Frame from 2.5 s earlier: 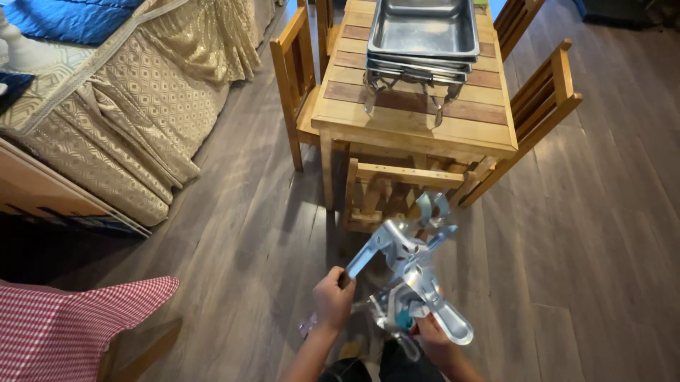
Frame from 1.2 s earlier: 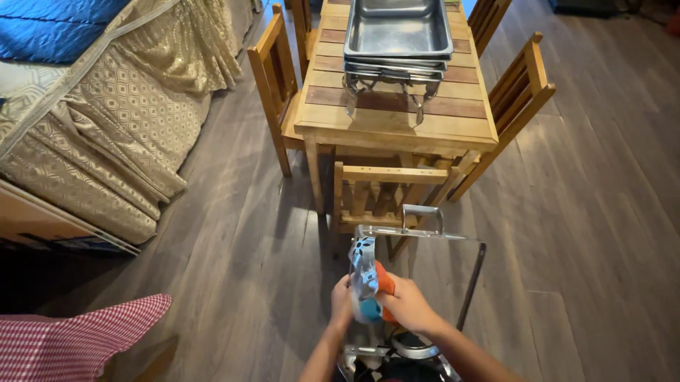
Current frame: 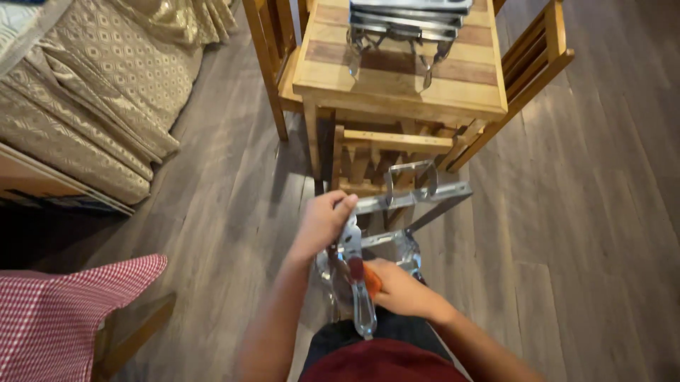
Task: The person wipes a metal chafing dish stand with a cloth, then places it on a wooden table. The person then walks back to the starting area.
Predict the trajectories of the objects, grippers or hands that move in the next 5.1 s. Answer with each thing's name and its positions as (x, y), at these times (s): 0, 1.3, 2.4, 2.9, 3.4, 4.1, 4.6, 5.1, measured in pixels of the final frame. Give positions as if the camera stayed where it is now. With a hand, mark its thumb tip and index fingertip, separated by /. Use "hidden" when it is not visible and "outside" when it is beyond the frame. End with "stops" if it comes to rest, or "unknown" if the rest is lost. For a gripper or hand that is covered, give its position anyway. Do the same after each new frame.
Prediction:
metal chafing dish stand: (388, 239) (341, 272) (350, 259) (366, 262) (397, 268) (373, 260) (383, 258) (385, 271)
orange, white and teal cloth: (368, 280) (381, 255) (434, 219) (434, 244) (435, 233) (419, 253) (430, 246) (421, 259)
left hand: (355, 196)/(348, 209) (397, 267)/(381, 253) (375, 251)/(364, 268) (363, 260)/(353, 272) (365, 258)/(352, 261) (331, 239)/(327, 234) (336, 232)/(321, 220) (381, 258)/(366, 254)
right hand: (360, 291)/(352, 275) (374, 266)/(360, 239) (421, 222)/(425, 217) (430, 256)/(423, 232) (434, 243)/(436, 223) (416, 258)/(423, 240) (425, 252)/(431, 231) (417, 272)/(418, 241)

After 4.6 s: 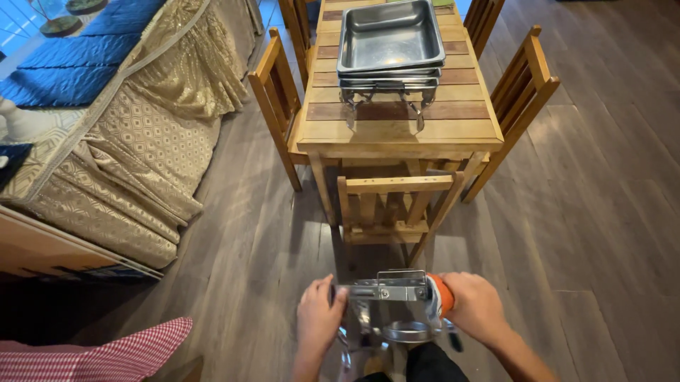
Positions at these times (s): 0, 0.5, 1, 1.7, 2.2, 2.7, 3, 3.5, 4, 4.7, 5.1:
metal chafing dish stand: (393, 313) (396, 327) (377, 325) (361, 304) (367, 287) (363, 293) (357, 297) (355, 299) (353, 298) (335, 290) (329, 302)
orange, white and teal cloth: (439, 296) (430, 312) (428, 334) (419, 311) (394, 331) (388, 334) (394, 338) (387, 362) (389, 366) (386, 317) (418, 293)
left hand: (343, 289)/(328, 277) (390, 313)/(375, 310) (356, 318)/(350, 320) (351, 319)/(345, 306) (365, 305)/(374, 304) (361, 307)/(369, 308) (352, 304)/(361, 303) (344, 306)/(353, 313) (339, 304)/(351, 314) (352, 296)/(368, 297) (318, 279)/(334, 282)
right hand: (435, 302)/(438, 280) (428, 326)/(425, 293) (432, 357)/(425, 348) (409, 321)/(406, 318) (391, 348)/(383, 343) (382, 350)/(376, 326) (396, 348)/(397, 328) (390, 370)/(379, 359) (376, 373)/(366, 367) (387, 328)/(382, 309) (410, 307)/(413, 297)

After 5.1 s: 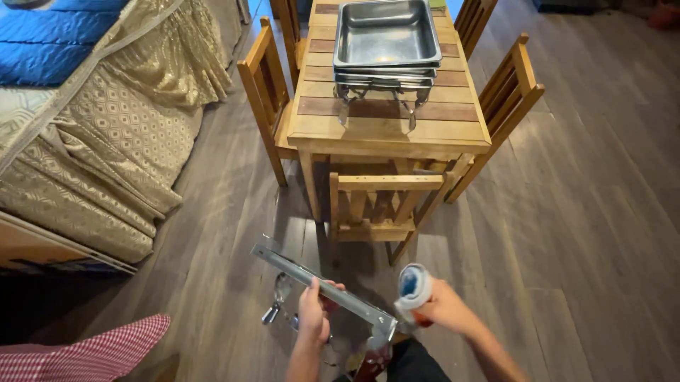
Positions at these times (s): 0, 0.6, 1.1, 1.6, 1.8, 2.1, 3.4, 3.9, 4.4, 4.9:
metal chafing dish stand: (324, 299) (403, 306) (468, 316) (525, 347) (531, 373) outside (549, 375) outside (569, 378) (546, 374)
orange, white and teal cloth: (414, 292) (413, 347) (472, 362) outside outside outside outside outside outside outside
left hand: (313, 276)/(329, 279) (396, 325)/(396, 334) (468, 329)/(451, 334) (515, 330)/(501, 340) (537, 349)/(521, 355) outside (576, 378)/(575, 364) outside outside outside
right hand: (406, 306)/(409, 296) (404, 364)/(393, 352) (467, 379)/(458, 346) outside outside outside outside outside outside outside

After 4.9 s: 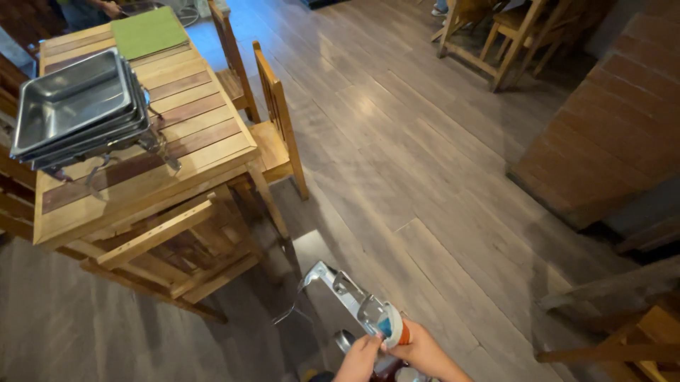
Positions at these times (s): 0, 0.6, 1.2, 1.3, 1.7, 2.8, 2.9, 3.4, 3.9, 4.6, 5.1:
metal chafing dish stand: (348, 308) (347, 314) (356, 310) (368, 313) (379, 313) (341, 277) (333, 268) (310, 164) (316, 139) (347, 222) (347, 206)
orange, white and teal cloth: (393, 328) (399, 349) (392, 342) (394, 342) (382, 339) (411, 313) (405, 313) (425, 192) (329, 149) (313, 180) (316, 193)
left hand: (378, 335)/(384, 347) (386, 339)/(387, 335) (381, 334)/(381, 339) (382, 333)/(377, 346) (369, 318)/(365, 338) (288, 270)/(297, 287) (271, 269)/(283, 287) (208, 252)/(243, 261) (276, 208)/(271, 218) (297, 281)/(295, 285) (300, 281)/(298, 282)
right hand: (384, 348)/(383, 333) (391, 381)/(378, 353) (380, 362)/(382, 346) (380, 360)/(382, 341) (377, 362)/(375, 318) (401, 325)/(397, 292) (403, 329)/(396, 296) (424, 200)/(421, 205) (337, 128)/(321, 145) (316, 197)/(312, 174) (310, 207)/(317, 180)

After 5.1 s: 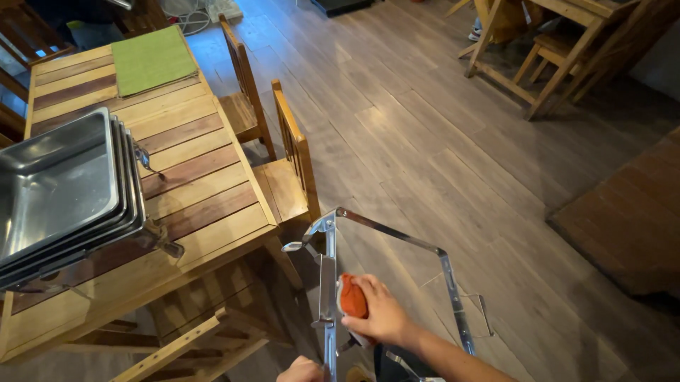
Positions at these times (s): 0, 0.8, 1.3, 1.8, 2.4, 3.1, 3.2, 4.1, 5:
metal chafing dish stand: (385, 297) (392, 298) (428, 262) (466, 195) (443, 181) (405, 92) (398, 79) (324, 44) (250, 65)
orange, white and teal cloth: (352, 301) (385, 317) (501, 296) (507, 292) (529, 225) (513, 138) (508, 124) (397, 40) (286, 28)
left hand: (321, 377)/(319, 377) (346, 367)/(337, 375) (388, 298)/(379, 315) (419, 235)/(409, 250) (362, 219)/(363, 226) (324, 163)/(337, 174) (317, 156)/(331, 165) (295, 149)/(295, 145) (262, 166)/(254, 166)
right hand: (345, 324)/(353, 280) (384, 348)/(391, 292) (499, 290)/(494, 291) (520, 279)/(506, 278) (545, 210)/(524, 215) (528, 130)/(518, 124) (522, 116)/(515, 111) (401, 30)/(392, 33) (286, 19)/(272, 28)

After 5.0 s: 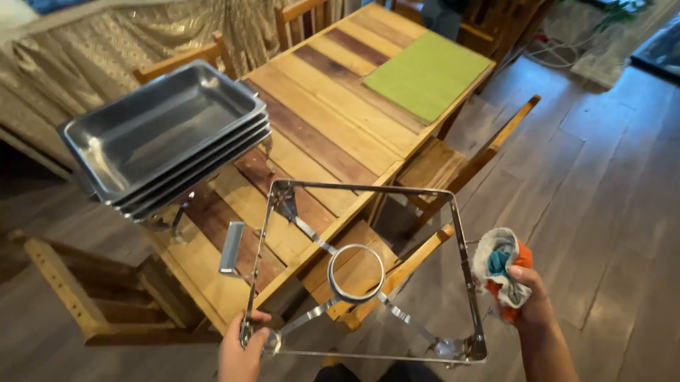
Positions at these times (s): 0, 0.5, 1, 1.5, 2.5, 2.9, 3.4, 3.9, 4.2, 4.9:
metal chafing dish stand: (358, 273) (364, 196) (378, 127) (326, 103) (327, 115) hidden hidden hidden hidden hidden
orange, white and teal cloth: (503, 272) (482, 170) (473, 102) (375, 139) (329, 282) (193, 332) outside outside outside hidden
left hand: (263, 330)/(263, 317) (298, 266)/(285, 260) (322, 205)/(313, 197) (310, 219)/(312, 214) (268, 348)/(264, 329) outside outside outside unknown
right hand: (514, 270)/(491, 244) (492, 167)/(477, 156) (480, 99)/(473, 87) (380, 132)/(373, 129) (330, 280)/(310, 277) (186, 315)/(159, 320) outside outside outside unknown

